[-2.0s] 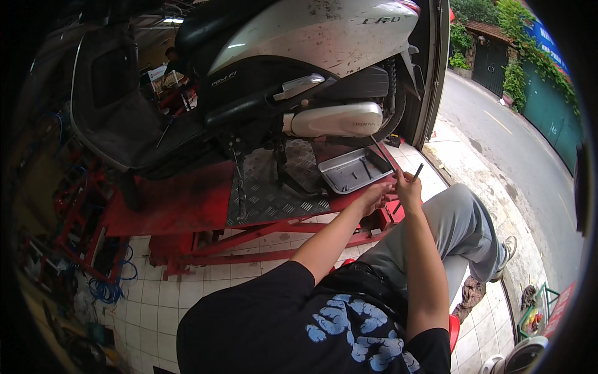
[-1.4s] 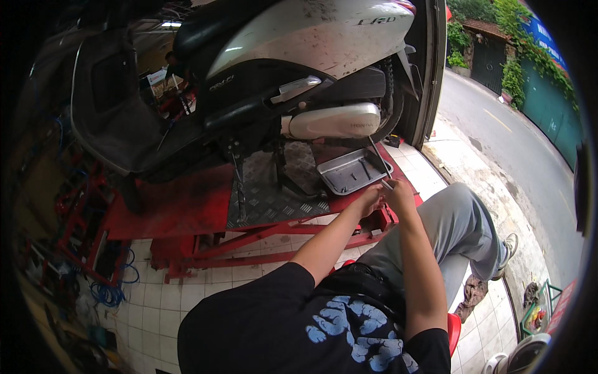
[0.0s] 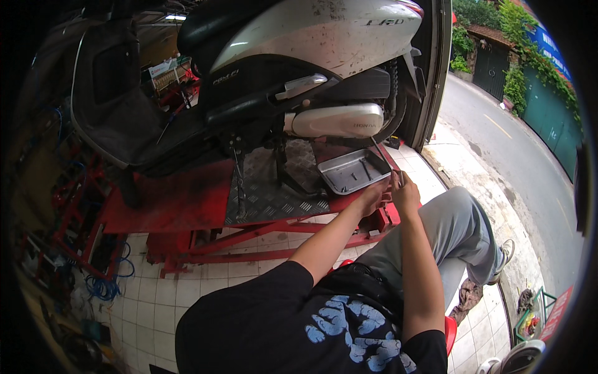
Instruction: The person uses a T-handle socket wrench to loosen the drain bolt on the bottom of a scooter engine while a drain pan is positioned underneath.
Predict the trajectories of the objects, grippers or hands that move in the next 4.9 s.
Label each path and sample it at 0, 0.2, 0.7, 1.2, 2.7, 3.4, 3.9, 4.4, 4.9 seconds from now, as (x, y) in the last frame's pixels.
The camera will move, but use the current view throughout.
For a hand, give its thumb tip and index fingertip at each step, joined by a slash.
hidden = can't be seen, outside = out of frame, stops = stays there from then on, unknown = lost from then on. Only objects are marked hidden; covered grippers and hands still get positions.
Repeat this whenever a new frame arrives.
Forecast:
T-handle socket wrench: (393, 170) (395, 171) (396, 171) (394, 169) (401, 172) stops
left hand: (388, 176)/(395, 184) (391, 177)/(398, 183) (395, 179)/(399, 182) (398, 175)/(401, 183) (398, 161)/(403, 171) (406, 170)/(403, 181) (402, 163)/(406, 171) (399, 159)/(404, 168) (408, 171)/(408, 179)
right hand: (394, 174)/(396, 173) (399, 172)/(401, 171) (399, 173)/(402, 172) (400, 171)/(408, 166) (405, 197)/(405, 198) (418, 180)/(423, 174) (403, 187)/(401, 196) (425, 173)/(425, 175) (414, 177)/(416, 170)

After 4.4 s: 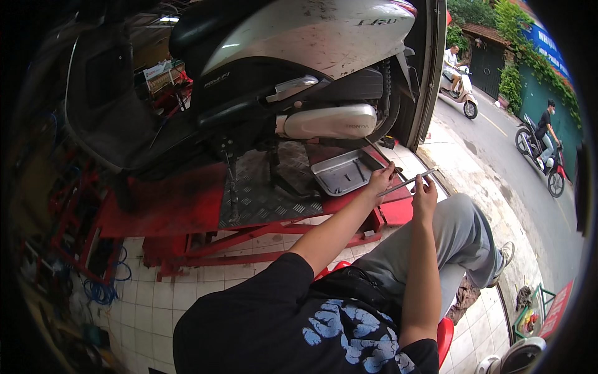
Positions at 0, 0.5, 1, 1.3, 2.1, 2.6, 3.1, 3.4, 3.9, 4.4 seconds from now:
left hand: (393, 162)/(397, 171) (401, 174)/(401, 182) (400, 164)/(401, 174) (397, 163)/(400, 173) (393, 157)/(396, 166) (389, 155)/(392, 165) (384, 153)/(386, 162) (385, 153)/(387, 162) (384, 161)/(386, 168) (393, 169)/(392, 179)
right hand: (418, 176)/(419, 177) (407, 181)/(409, 173) (409, 188)/(404, 197) (423, 179)/(414, 182) (414, 180)/(418, 171) (409, 181)/(407, 184) (395, 193)/(398, 195) (405, 180)/(411, 165) (396, 192)/(400, 199) (408, 182)/(414, 177)

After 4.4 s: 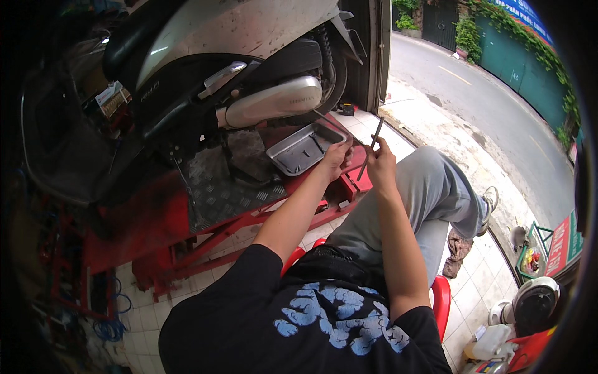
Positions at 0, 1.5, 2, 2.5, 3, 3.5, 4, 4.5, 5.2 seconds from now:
T-handle socket wrench: (354, 139) (347, 132) (354, 135) (349, 136) (350, 134) (355, 122) (355, 132) stops
left hand: (349, 135)/(350, 146) (341, 123)/(345, 132) (340, 123)/(343, 132) (337, 120)/(339, 130) (341, 126)/(344, 137) (348, 118)/(353, 125) (347, 122)/(354, 131) (342, 121)/(349, 129) (339, 122)/(347, 129)
right hand: (366, 146)/(372, 140) (359, 147)/(357, 134) (372, 134)/(364, 139) (366, 154)/(366, 159) (362, 146)/(364, 133) (362, 156)/(367, 147) (360, 144)/(358, 143) (359, 144)/(356, 139) (364, 140)/(365, 152)

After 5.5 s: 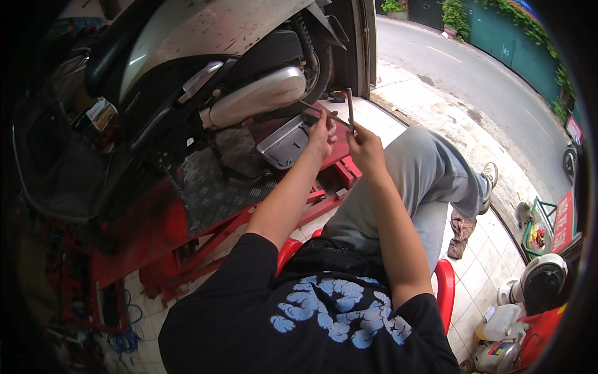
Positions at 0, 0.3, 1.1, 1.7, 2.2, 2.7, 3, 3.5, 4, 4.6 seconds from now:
T-handle socket wrench: (338, 120) (331, 124) (344, 136) (351, 137) (347, 138) (346, 140) stops
left hand: (322, 110)/(335, 115) (323, 114)/(330, 123) (319, 124)/(330, 129) (294, 101)/(300, 101) (306, 127)/(305, 133) (285, 135)/(282, 142) (278, 130)/(274, 136) (284, 157)/(281, 154) (282, 158)/(281, 158) (259, 137)/(258, 135)
right hand: (348, 133)/(350, 120) (340, 145)/(336, 126) (358, 133)/(361, 131) (359, 133)/(361, 133) (358, 134)/(361, 133) (357, 133)/(359, 133) (363, 132)/(365, 134) stops

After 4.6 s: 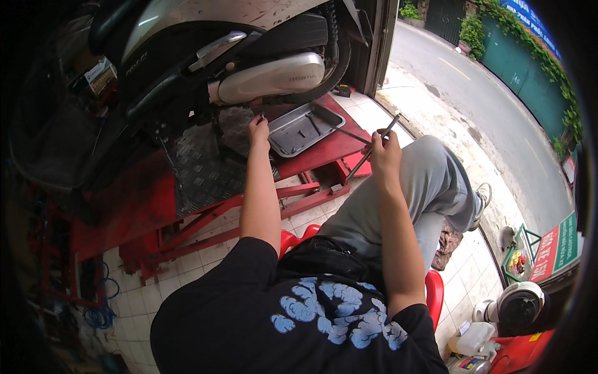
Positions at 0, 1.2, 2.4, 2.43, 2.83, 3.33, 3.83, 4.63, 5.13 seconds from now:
small dark bolt: (261, 119) (249, 106) (244, 107) (244, 107) (247, 107) (244, 107) hidden hidden hidden
left hand: (265, 118)/(264, 116) (245, 112)/(244, 108) (247, 106)/(244, 112) (247, 106)/(244, 111) (252, 104)/(247, 108) (246, 106)/(239, 109) (289, 155)/(290, 149) (267, 108)/(265, 106) (269, 105)/(261, 104)
right hand: (375, 133)/(376, 136) (373, 135)/(375, 136) (370, 136)/(373, 138) (370, 136)/(373, 138) (369, 136)/(373, 138) (369, 138)/(373, 137) stops

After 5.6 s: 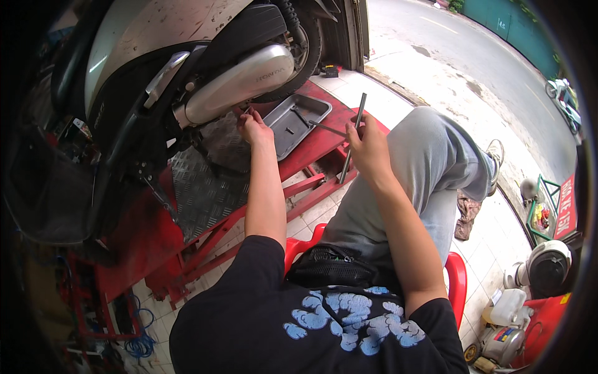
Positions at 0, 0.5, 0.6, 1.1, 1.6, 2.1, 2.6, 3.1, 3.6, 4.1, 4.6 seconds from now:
T-handle socket wrench: (339, 133) (336, 135) (338, 134) (336, 136) (337, 136) (334, 137) (329, 140) (333, 139) (328, 140) stops
right hand: (347, 126)/(355, 120) (345, 128)/(352, 124) (345, 128)/(353, 123) (346, 128)/(353, 123) (345, 129)/(352, 125) (342, 131)/(349, 126) (343, 131)/(349, 126) (341, 132)/(348, 127) stops

